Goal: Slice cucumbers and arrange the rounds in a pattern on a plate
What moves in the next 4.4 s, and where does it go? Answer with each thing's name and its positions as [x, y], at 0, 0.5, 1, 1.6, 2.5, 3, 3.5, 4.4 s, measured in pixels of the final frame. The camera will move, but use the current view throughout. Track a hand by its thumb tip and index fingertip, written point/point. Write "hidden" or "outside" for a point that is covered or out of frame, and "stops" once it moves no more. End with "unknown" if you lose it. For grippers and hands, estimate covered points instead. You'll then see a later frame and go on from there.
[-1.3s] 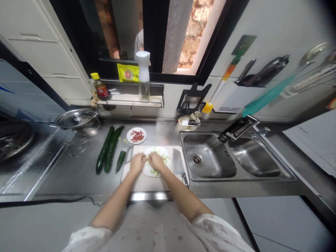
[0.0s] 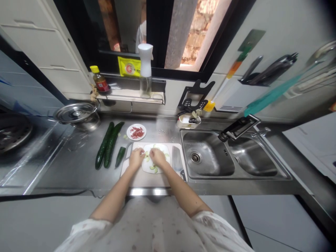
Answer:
left hand: [144, 154]/[144, 152] [146, 154]/[145, 152] [146, 154]/[144, 153] [139, 156]/[138, 154] [142, 165]/[140, 160] [143, 165]/[142, 161] [144, 165]/[142, 160] [142, 174]/[138, 163]
right hand: [151, 152]/[151, 154] [150, 154]/[150, 155] [150, 154]/[150, 155] [171, 152]/[168, 152] [166, 168]/[169, 163] [166, 167]/[168, 162] [167, 168]/[168, 163] [173, 173]/[174, 166]

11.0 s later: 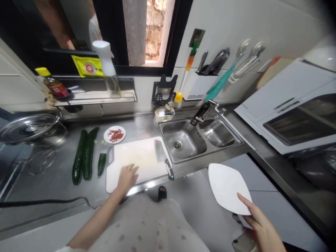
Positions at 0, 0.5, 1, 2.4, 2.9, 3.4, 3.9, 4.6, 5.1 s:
empty white square plate: [229, 188] [197, 158] [179, 146] [141, 129] stops
left hand: [136, 173]/[138, 167] [147, 168]/[147, 164] [158, 146]/[158, 150] [131, 137]/[131, 135] [129, 138]/[131, 136] [129, 139]/[130, 137] [129, 140]/[130, 137] [130, 140]/[128, 136] [115, 150]/[114, 147]
right hand: [237, 198]/[241, 189] [205, 162]/[204, 160] [187, 149]/[186, 146] [148, 134]/[150, 134] unknown

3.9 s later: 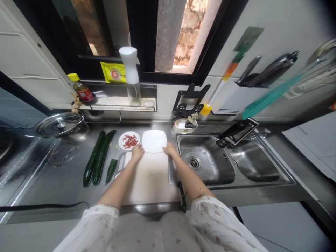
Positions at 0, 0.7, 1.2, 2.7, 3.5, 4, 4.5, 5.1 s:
short cut cucumber piece: [111, 170] [111, 170] [111, 170] [137, 177] [138, 180] [139, 178] stops
black-handled cleaver: [174, 175] [174, 175] [174, 173] [174, 171] [173, 172] [160, 175] [147, 176] [147, 178]
left hand: [141, 149]/[143, 146] [143, 150]/[142, 145] [125, 159]/[125, 155] [137, 179]/[139, 170] [137, 182]/[141, 173] [139, 179]/[143, 173] stops
right hand: [163, 148]/[165, 144] [164, 147]/[168, 144] [177, 172]/[179, 172] [176, 181]/[180, 180] [176, 178]/[177, 178] [164, 183]/[164, 182] [154, 185]/[154, 184] [155, 189]/[154, 186]

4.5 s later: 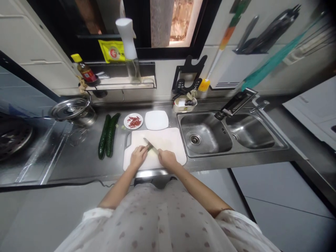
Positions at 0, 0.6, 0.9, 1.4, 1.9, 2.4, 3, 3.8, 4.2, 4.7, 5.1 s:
right hand: [160, 153]/[160, 153] [161, 156]/[160, 155] [164, 159]/[161, 157] [161, 156]/[159, 155] [157, 151]/[155, 150] [159, 153]/[156, 153] [159, 154]/[157, 153] [157, 152]/[154, 151] [161, 156]/[158, 155] [157, 151]/[155, 151] [155, 150]/[154, 150]

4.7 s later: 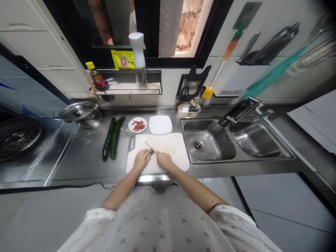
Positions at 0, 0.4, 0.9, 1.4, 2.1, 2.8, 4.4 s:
short cut cucumber piece: [151, 153] [150, 153] [150, 153] [150, 153] [150, 153] [149, 152] [145, 156]
black-handled cleaver: [152, 149] [151, 148] [155, 152] [151, 148] [156, 153] [160, 154] [165, 154]
left hand: [150, 154]/[152, 150] [150, 154]/[153, 150] [150, 154]/[152, 150] [150, 154]/[152, 150] [150, 155]/[152, 150] [149, 155]/[150, 149] [142, 141]/[141, 141]
right hand: [160, 156]/[157, 155] [158, 155]/[157, 154] [163, 160]/[160, 159] [158, 155]/[156, 154] [163, 161]/[161, 159] [171, 161]/[168, 159] [175, 158]/[172, 152]

